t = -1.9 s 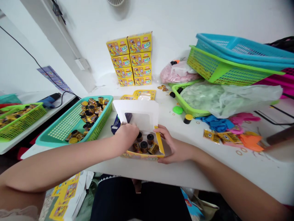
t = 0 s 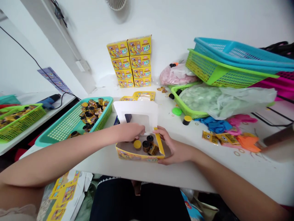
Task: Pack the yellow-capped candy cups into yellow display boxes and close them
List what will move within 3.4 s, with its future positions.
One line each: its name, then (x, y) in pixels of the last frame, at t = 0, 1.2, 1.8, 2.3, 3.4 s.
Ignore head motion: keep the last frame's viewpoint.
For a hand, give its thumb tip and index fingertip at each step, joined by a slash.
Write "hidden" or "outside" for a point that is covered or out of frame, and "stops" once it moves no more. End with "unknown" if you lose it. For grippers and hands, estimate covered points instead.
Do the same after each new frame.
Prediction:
bunch of yellow-capped candy cups: (146, 145) (149, 141) (149, 143) (152, 147) (153, 147)
left hand: (135, 136)/(142, 135) (143, 141)/(149, 135) (140, 146)/(143, 138) (145, 141)/(149, 140) (151, 143)/(152, 138)

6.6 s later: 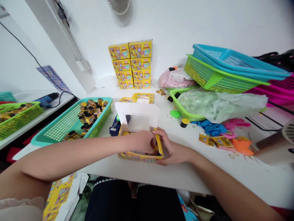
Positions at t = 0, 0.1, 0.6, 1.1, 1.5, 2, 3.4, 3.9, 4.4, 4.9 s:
bunch of yellow-capped candy cups: (153, 145) (153, 143) (152, 141) (152, 142) (137, 140) (137, 140) (137, 140) (137, 140) hidden hidden
bunch of yellow-capped candy cups: hidden hidden hidden hidden hidden (75, 133) (63, 112) (99, 134) (99, 123) (106, 125)
yellow-capped candy cup: hidden hidden hidden hidden hidden hidden (76, 99) (117, 119) (113, 114) (118, 115)
left hand: (157, 154)/(156, 152) (156, 150)/(151, 150) (158, 148)/(156, 147) (153, 145)/(149, 142) (95, 116)/(91, 107) (81, 139)/(90, 127) (63, 113)/(75, 106) (81, 136)/(109, 120) (89, 122)/(105, 114) (99, 119)/(114, 118)

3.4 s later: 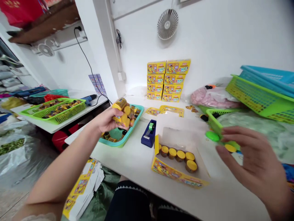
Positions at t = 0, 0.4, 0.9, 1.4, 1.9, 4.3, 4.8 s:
bunch of yellow-capped candy cups: (122, 114) (161, 144) (152, 136) (154, 138) (158, 143) hidden hidden
yellow-capped candy cup: (120, 103) (153, 128) (147, 122) (150, 124) (135, 131) stops
left hand: (124, 115)/(128, 110) (149, 140)/(164, 130) (144, 127)/(156, 123) (148, 126)/(158, 127) (150, 128)/(158, 128) unknown
right hand: (212, 147)/(215, 135) (166, 126)/(160, 120) (192, 161)/(182, 153) (165, 145)/(168, 137) (176, 164)/(169, 152) (165, 160)/(162, 154) (164, 159)/(160, 154)

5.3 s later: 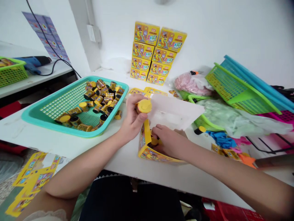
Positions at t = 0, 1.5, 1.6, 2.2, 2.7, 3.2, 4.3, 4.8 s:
yellow-capped candy cup: (118, 115) hidden hidden hidden (167, 143) (171, 155) (162, 154) (162, 154)
bunch of yellow-capped candy cups: hidden hidden hidden hidden hidden hidden (82, 120) (92, 120)
right hand: (157, 146)/(156, 138) (157, 152)/(151, 146) (157, 149)/(156, 144) (214, 126)/(214, 129) (198, 123)/(187, 121) (188, 130)/(176, 126) (185, 129)/(183, 136) (186, 128)/(181, 134)

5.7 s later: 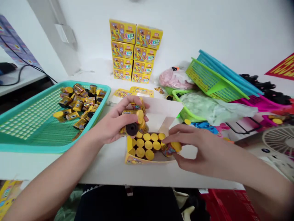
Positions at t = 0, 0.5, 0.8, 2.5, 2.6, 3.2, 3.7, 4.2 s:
bunch of yellow-capped candy cups: (136, 120) (124, 125) (123, 129) (124, 127) (125, 127) (126, 131) (125, 130) (121, 126)
yellow-capped candy cup: (171, 148) (159, 149) (155, 157) stops
yellow-capped candy cup: (139, 106) (133, 113) (133, 117) (132, 116) (133, 116) (143, 114) (139, 116) hidden
left hand: (139, 118)/(140, 106) (125, 123)/(132, 105) (126, 124)/(130, 112) (127, 123)/(130, 108) (127, 124)/(133, 105) (131, 120)/(132, 101) (126, 109)/(131, 103) (124, 109)/(132, 114)
right hand: (175, 155)/(162, 144) (161, 156)/(158, 148) (138, 137)/(136, 119) unknown

